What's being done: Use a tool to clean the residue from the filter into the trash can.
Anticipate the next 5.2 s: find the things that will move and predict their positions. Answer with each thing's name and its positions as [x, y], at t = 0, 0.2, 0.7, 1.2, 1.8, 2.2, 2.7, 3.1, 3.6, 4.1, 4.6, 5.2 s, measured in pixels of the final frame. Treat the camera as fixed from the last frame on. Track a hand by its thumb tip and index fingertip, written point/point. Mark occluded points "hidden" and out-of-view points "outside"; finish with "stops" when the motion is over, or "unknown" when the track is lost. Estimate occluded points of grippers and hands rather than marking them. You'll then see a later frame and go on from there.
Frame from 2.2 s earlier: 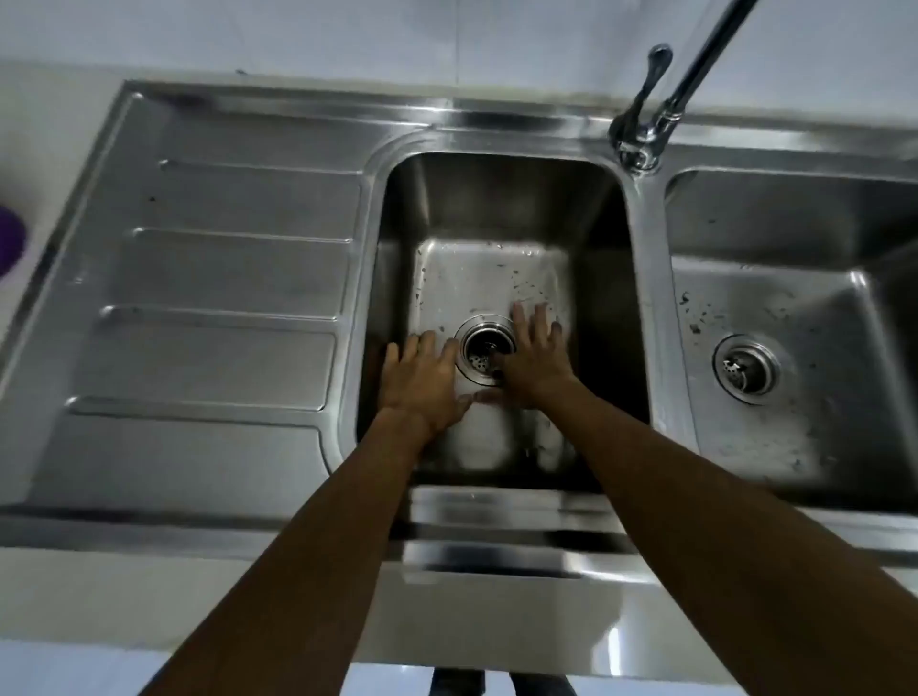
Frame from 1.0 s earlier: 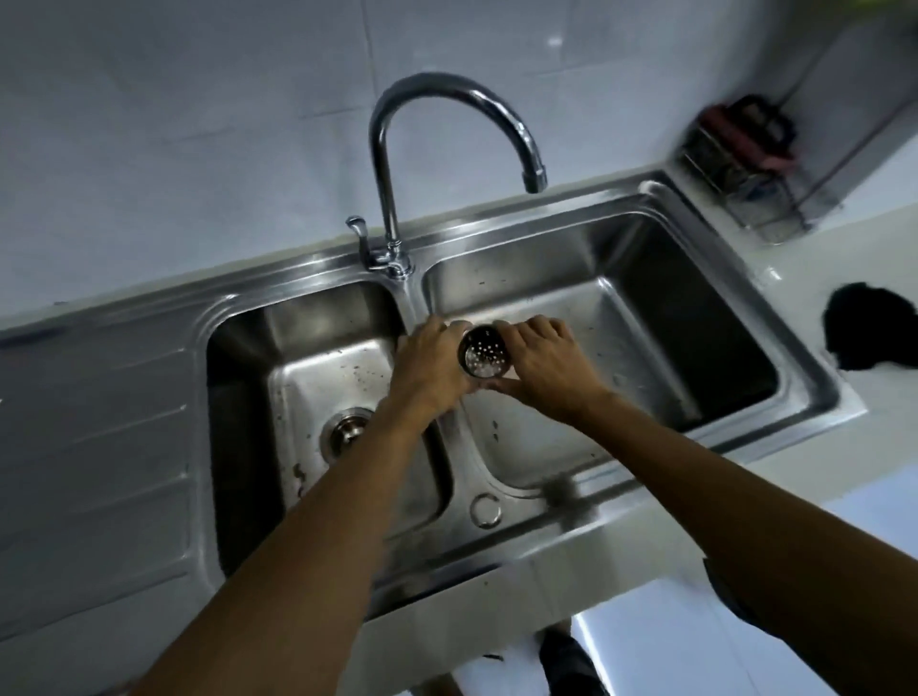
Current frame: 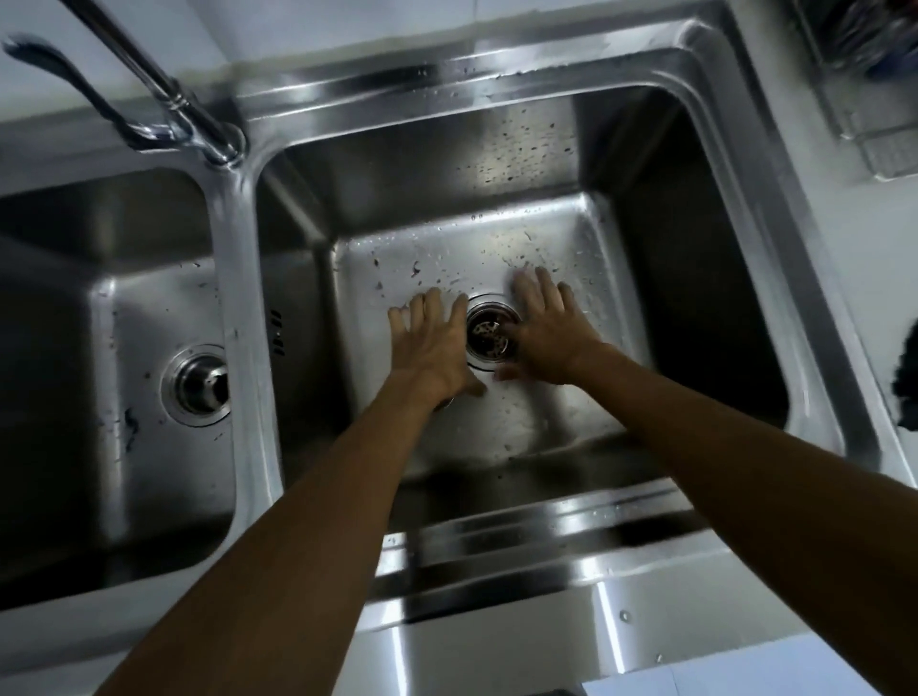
perforated metal sink filter: [492, 333] [492, 333] [515, 368] [528, 392] [529, 392] [533, 397] [533, 397] [533, 397] [533, 397] [537, 383] outside outside
thin red cleaning stick: hidden hidden outside outside outside outside outside outside [843, 274] [709, 436] outside outside
left hand: [486, 390]/[461, 291] [496, 384]/[462, 295] [528, 385]/[505, 338] [534, 418]/[512, 346] [533, 421]/[510, 347] [626, 367]/[600, 258] outside [846, 315]/[804, 180] [578, 434]/[550, 327] [541, 413]/[547, 342] outside outside
right hand: [496, 371]/[496, 316] [493, 372]/[490, 327] [518, 397]/[520, 323] [540, 421]/[530, 340] [526, 419]/[532, 337] [648, 337]/[699, 263] outside outside [911, 386]/[906, 335] [731, 463]/[721, 433] outside outside

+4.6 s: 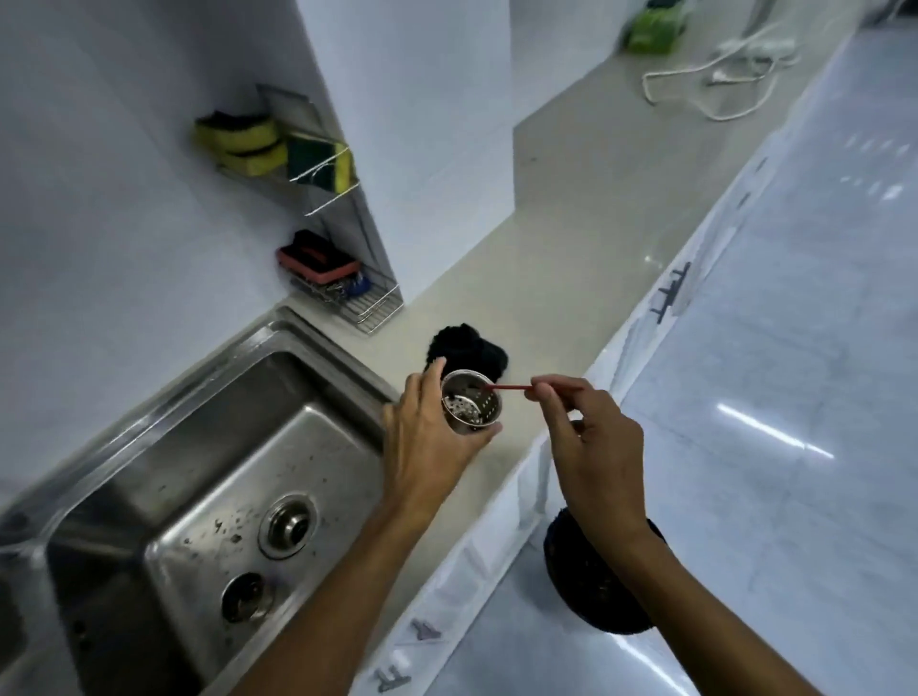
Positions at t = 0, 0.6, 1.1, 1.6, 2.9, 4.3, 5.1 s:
perforated metal sink filter: [469, 400] [663, 486] [628, 539] [624, 541] [623, 551] [623, 565] [599, 404]
thin red cleaning stick: [528, 387] [704, 517] [662, 560] [659, 558] [663, 568] [654, 586] [680, 409]
left hand: [503, 425]/[441, 360] [681, 512]/[649, 466] [629, 557]/[621, 519] [626, 562]/[619, 522] [629, 577]/[618, 534] [629, 586]/[613, 545] [618, 423]/[573, 378]
right hand: [547, 384]/[534, 379] [720, 518]/[708, 513] [679, 560]/[670, 558] [672, 556]/[664, 554] [675, 567]/[667, 564] [663, 583]/[654, 580] [716, 422]/[702, 414]

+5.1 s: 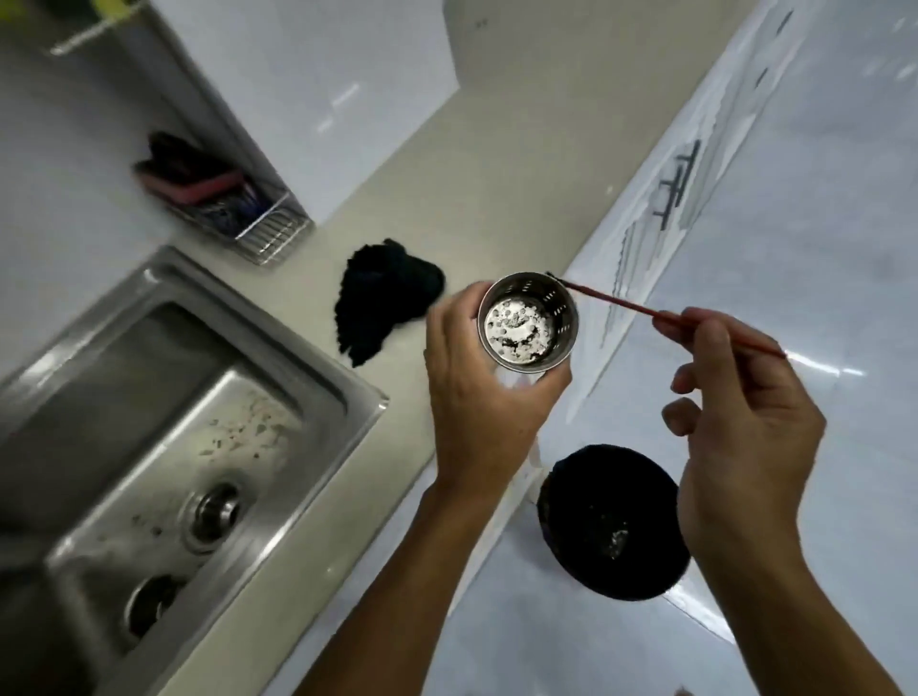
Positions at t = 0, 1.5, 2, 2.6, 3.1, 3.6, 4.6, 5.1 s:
perforated metal sink filter: [152, 606] [152, 591] [135, 425] [642, 464] [644, 500] [632, 501] [636, 511] [633, 517]
perforated metal sink filter: [526, 323] [235, 507] stops
thin red cleaning stick: [660, 314] [95, 497] [142, 426] [698, 478] [678, 527] [673, 527] [686, 532] [676, 541]
left hand: [565, 351]/[489, 289] [149, 624]/[138, 561] [225, 437]/[129, 341] [667, 495]/[624, 433] [655, 533]/[633, 464] [646, 532]/[627, 476] [642, 539]/[628, 489] [642, 533]/[622, 489]
right hand: [720, 327]/[697, 318] [92, 485]/[102, 480] [152, 420]/[158, 411] [724, 494]/[712, 476] [697, 537]/[688, 523] [693, 539]/[687, 526] [705, 537]/[694, 528] [691, 543]/[680, 536]

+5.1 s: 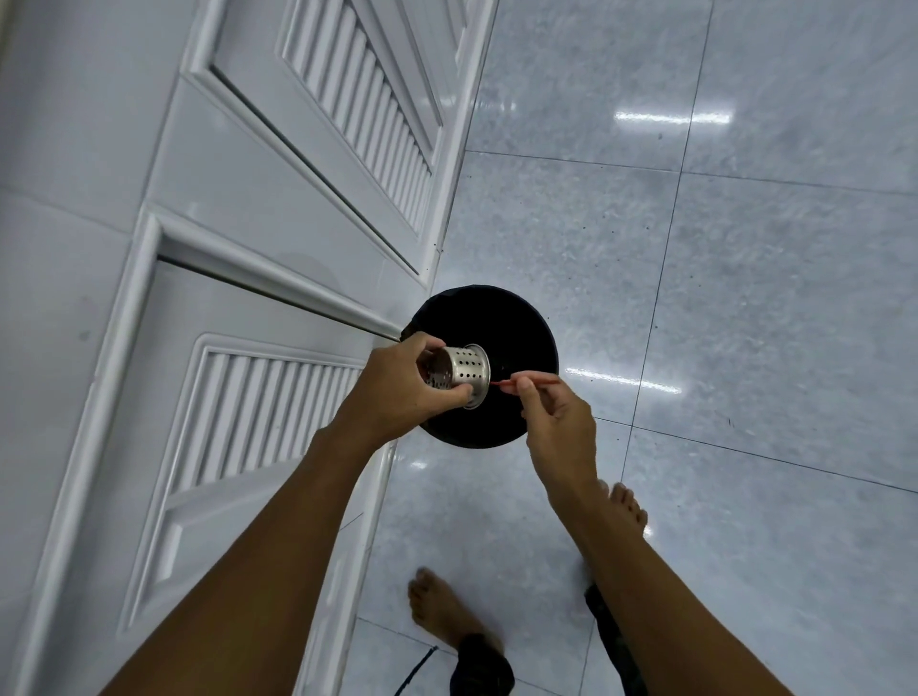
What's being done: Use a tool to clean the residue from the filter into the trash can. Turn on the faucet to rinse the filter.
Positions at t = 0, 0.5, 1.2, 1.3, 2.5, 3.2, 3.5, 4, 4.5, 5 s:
perforated metal sink filter: [459, 375] [450, 377] hidden hidden hidden outside stops
thin red cleaning stick: [514, 382] [502, 389] hidden hidden outside outside outside hidden hidden hidden
left hand: [469, 391]/[444, 345] [465, 395]/[430, 357] unknown

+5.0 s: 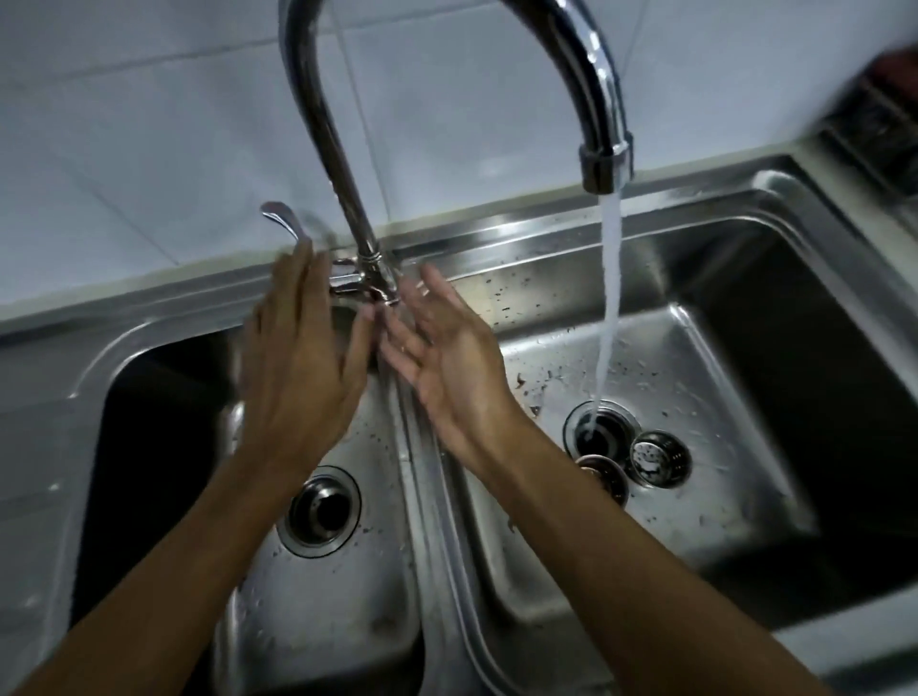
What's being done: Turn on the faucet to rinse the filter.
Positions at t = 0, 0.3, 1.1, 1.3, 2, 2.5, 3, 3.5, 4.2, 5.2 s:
perforated metal sink filter: [601, 479] [601, 479] [601, 479] [601, 479] [601, 479] [587, 467] [602, 431] [631, 431] [582, 515] hidden
perforated metal sink filter: [658, 459] [657, 458] [599, 428] [604, 437] [672, 476] [687, 476] stops
chrome faucet lever handle: [294, 231] [294, 231] [294, 231] [294, 231] [294, 231] [294, 231] [294, 231] [294, 231] [294, 231] [324, 215]
left hand: [364, 308]/[320, 251] [529, 456]/[494, 400] [549, 465]/[499, 415] [544, 463]/[498, 412] [539, 465]/[494, 414] [538, 464]/[495, 413] [536, 464]/[493, 413] [539, 465]/[494, 413] [548, 462]/[503, 401] [315, 234]/[311, 210]
right hand: [413, 295]/[418, 266] [649, 491]/[648, 424] [610, 462]/[606, 398] [596, 434]/[607, 432] [688, 518]/[689, 440] [581, 494]/[595, 429] [592, 450]/[618, 403] [619, 463]/[638, 394] [606, 563]/[586, 473] [401, 312]/[405, 269]

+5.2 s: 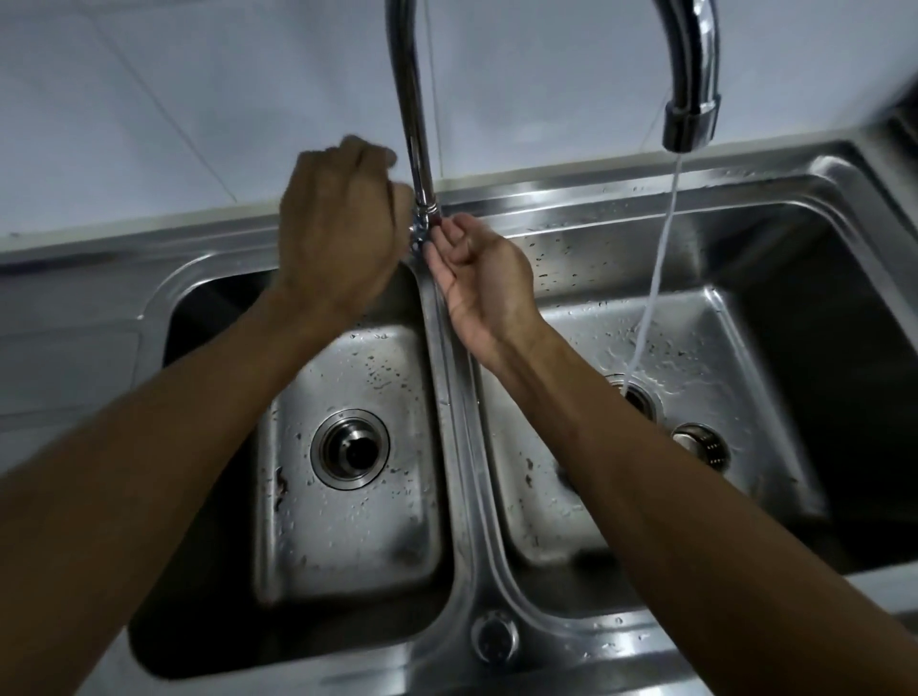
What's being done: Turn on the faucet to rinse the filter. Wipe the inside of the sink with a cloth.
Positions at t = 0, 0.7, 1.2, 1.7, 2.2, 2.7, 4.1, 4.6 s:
chrome faucet lever handle: [382, 161] [364, 194] stops
black cloth: outside outside outside outside [662, 337] [515, 338] [714, 422] hidden
left hand: [379, 176]/[372, 154] [470, 265]/[422, 188] outside outside [610, 357]/[545, 303] [535, 365]/[484, 316] [541, 386]/[486, 328] [541, 384]/[484, 332]
right hand: [447, 262]/[451, 223] [490, 288]/[480, 252] outside outside [717, 341]/[720, 322] [533, 363]/[546, 324] [767, 460]/[752, 398] unknown

